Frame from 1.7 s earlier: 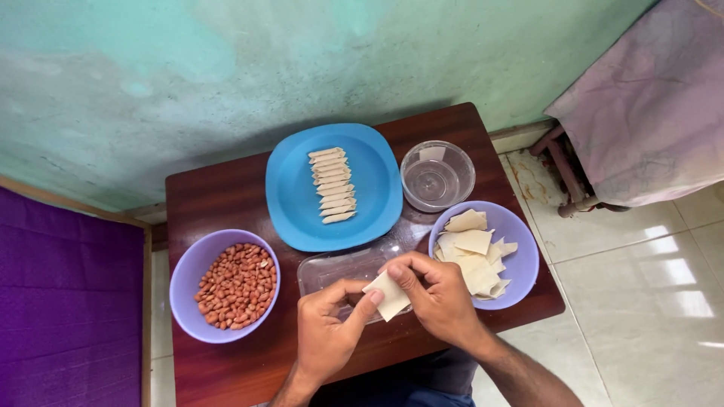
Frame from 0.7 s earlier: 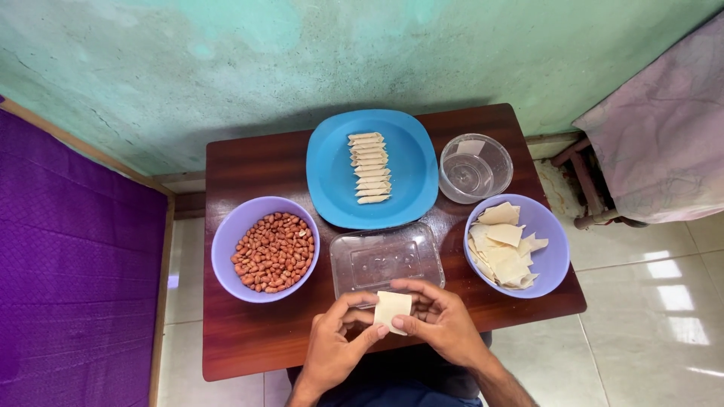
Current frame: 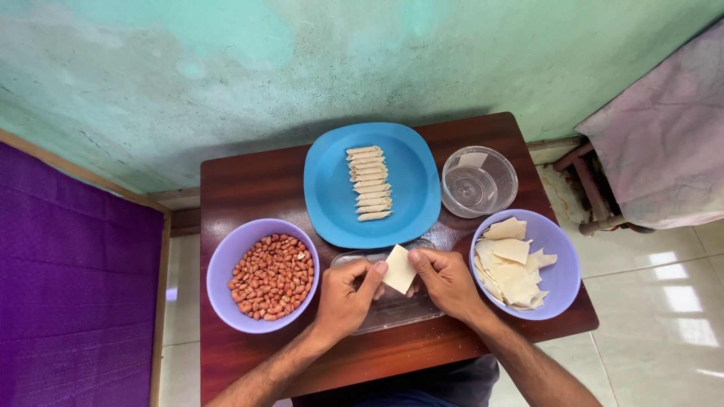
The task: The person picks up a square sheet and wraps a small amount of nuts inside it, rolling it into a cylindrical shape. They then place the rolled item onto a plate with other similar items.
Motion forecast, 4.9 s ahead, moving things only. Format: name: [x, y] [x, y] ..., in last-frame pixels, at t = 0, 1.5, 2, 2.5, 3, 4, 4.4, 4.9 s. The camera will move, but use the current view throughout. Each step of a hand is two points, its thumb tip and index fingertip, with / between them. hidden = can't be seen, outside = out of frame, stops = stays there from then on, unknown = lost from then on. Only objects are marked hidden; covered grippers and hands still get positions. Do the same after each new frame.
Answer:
square pale pastry sheet: [398, 269] [396, 281] [393, 287] [403, 293] [397, 298] [395, 295] [391, 291] [386, 292]
left hand: [385, 264]/[380, 296] [389, 285]/[389, 278] [380, 281]/[381, 294] [392, 287]/[390, 281] [394, 287]/[390, 283] [393, 289]/[390, 281] [381, 283]/[387, 277] [383, 283]/[386, 277]
right hand: [410, 254]/[406, 280] [395, 281]/[391, 267] [402, 276]/[401, 282] [401, 278]/[400, 277] [396, 284]/[398, 285] [395, 287]/[398, 283] [400, 282]/[401, 288] [397, 281]/[394, 288]

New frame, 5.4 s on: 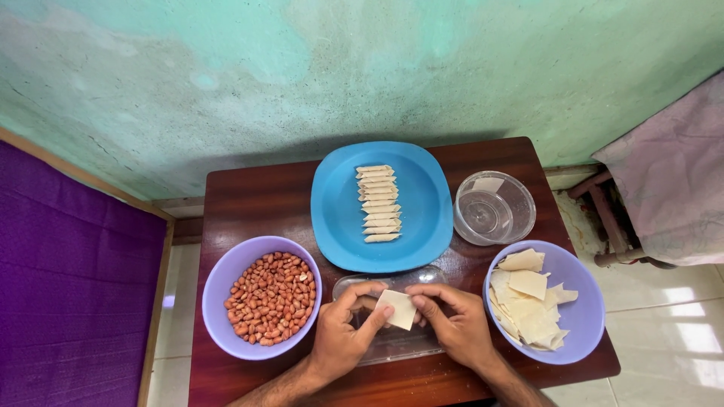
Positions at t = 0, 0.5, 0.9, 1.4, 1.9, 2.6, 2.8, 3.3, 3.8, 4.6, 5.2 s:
square pale pastry sheet: [397, 309] [407, 320] [402, 320] [403, 312] [414, 320] [400, 297] [399, 302] [403, 317] [406, 316] [398, 314] [401, 308]
left hand: [390, 311]/[385, 288] [396, 318]/[401, 315] [391, 312]/[379, 333] [375, 304]/[381, 323] [406, 335]/[390, 359] [409, 337]/[399, 342] [398, 317]/[388, 327] [383, 321]/[359, 346] [418, 357]/[405, 302] [384, 308]/[378, 283] [387, 312]/[391, 289]
right hand: [415, 301]/[406, 292] [412, 306]/[407, 313] [400, 315]/[394, 308] [416, 296]/[425, 322] [415, 298]/[415, 299] [415, 297]/[416, 260] [416, 302]/[411, 268] [417, 301]/[415, 290] [414, 293]/[414, 279] [401, 309]/[405, 291] [409, 299]/[410, 288]

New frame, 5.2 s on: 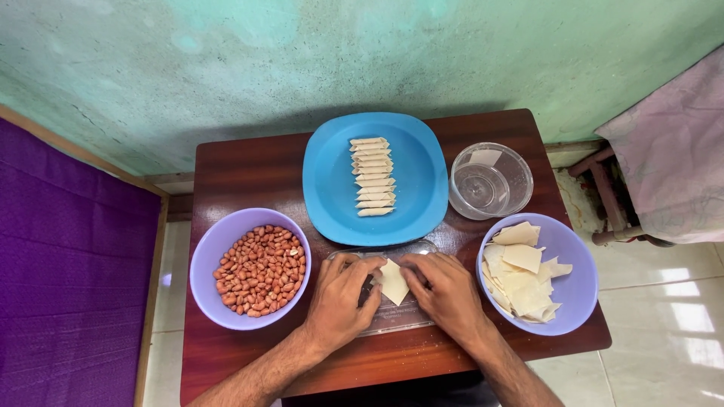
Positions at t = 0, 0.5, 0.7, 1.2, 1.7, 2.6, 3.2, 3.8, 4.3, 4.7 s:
square pale pastry sheet: [393, 282] [390, 279] [388, 282] [398, 281] [392, 286] [390, 290] [395, 296] [387, 276] stops
left hand: [378, 285]/[382, 262] [370, 286]/[379, 265] [371, 285]/[379, 264] [385, 293]/[391, 260] [388, 299]/[383, 284] [381, 299]/[380, 284] [402, 316]/[383, 289] [393, 299]/[377, 291] [390, 298]/[366, 305] [396, 307]/[370, 313]
right hand: [402, 272]/[402, 262] [385, 294]/[394, 262] [382, 307]/[391, 266] [395, 300]/[400, 259] [399, 303]/[399, 265] [397, 308]/[395, 273] [412, 298]/[401, 291] [402, 304]/[396, 282] [405, 308]/[395, 291] [406, 306]/[400, 291]

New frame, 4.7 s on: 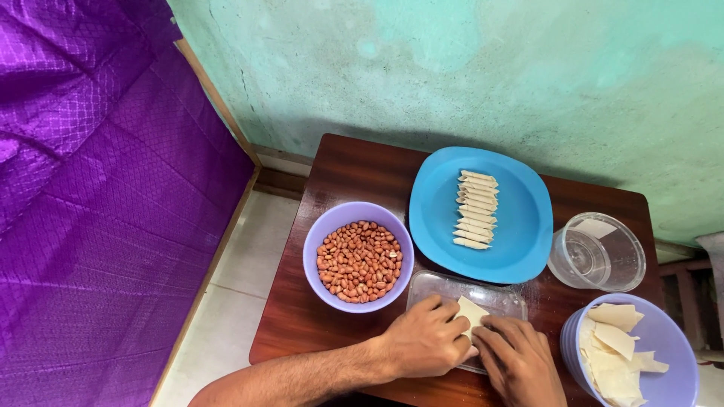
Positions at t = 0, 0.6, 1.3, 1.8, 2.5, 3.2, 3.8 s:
left hand: [482, 344]/[452, 341] [335, 264]/[366, 256] [320, 246]/[320, 242] [349, 269]/[366, 236] [331, 249]/[346, 250] [474, 345]/[473, 328] [470, 330]/[469, 318]
right hand: [478, 347]/[477, 331] [409, 292]/[400, 274] [346, 258]/[343, 247] [378, 240]/[392, 249] [477, 300]/[455, 285] [496, 326]/[489, 314] [476, 336]/[475, 326]

